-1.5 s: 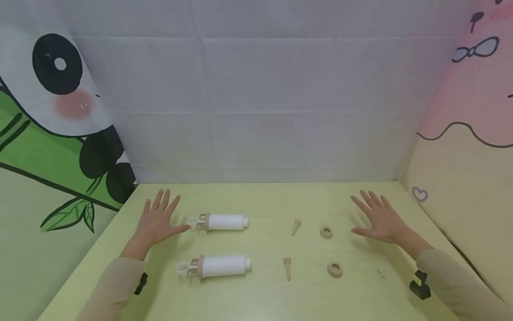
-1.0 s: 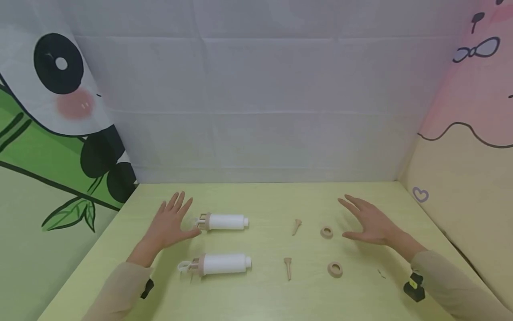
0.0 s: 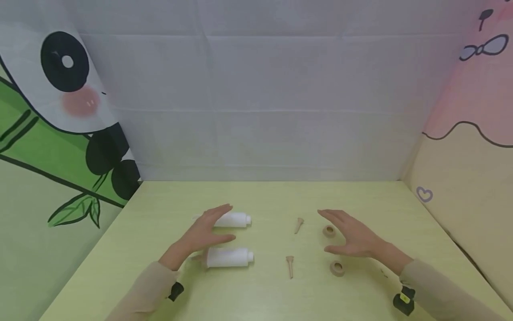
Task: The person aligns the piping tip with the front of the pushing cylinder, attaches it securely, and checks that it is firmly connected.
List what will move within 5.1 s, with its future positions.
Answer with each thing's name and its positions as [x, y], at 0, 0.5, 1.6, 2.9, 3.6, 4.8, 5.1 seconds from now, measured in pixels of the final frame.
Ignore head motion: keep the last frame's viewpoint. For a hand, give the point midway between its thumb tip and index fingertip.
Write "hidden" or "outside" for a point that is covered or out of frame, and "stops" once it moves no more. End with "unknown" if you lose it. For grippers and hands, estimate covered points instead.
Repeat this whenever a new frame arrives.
long beige piping tip: [290, 266] [290, 266] [290, 266] [291, 266] [296, 266] [278, 241] [276, 237]
beige coupler ring: [337, 268] [337, 268] [337, 268] [338, 267] [338, 266] [306, 241] [297, 238]
left hand: [227, 221] [249, 228] [276, 242] [283, 257] [284, 257] [266, 236] [263, 234]
right hand: [314, 229] [314, 236] [318, 253] [325, 266] [325, 266] [296, 241] [288, 238]

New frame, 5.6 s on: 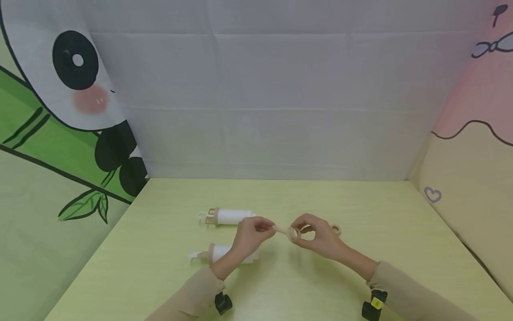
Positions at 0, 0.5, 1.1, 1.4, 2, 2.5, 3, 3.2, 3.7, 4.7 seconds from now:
long beige piping tip: [282, 231] [282, 229] [291, 228] [293, 228] [294, 228] [295, 230] [294, 231] [296, 232] [299, 234] [302, 236]
left hand: [268, 228] [269, 226] [275, 225] [276, 225] [278, 227] [278, 229] [278, 231] [279, 232] [279, 234] [224, 235]

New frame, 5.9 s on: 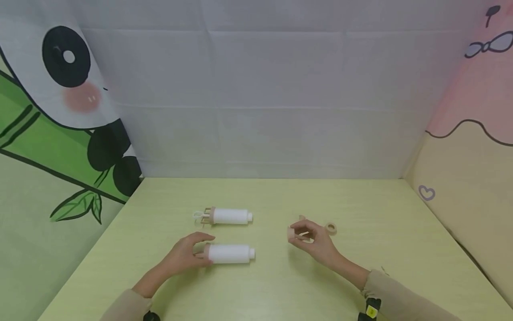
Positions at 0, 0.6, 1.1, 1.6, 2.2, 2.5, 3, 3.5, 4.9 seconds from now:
white icing syringe cylinder with beige plunger cap: [224, 254] [225, 255] [233, 250] [249, 239] [254, 233] [258, 233] stops
left hand: [207, 250] [208, 252] [217, 248] [231, 238] [237, 233] stops

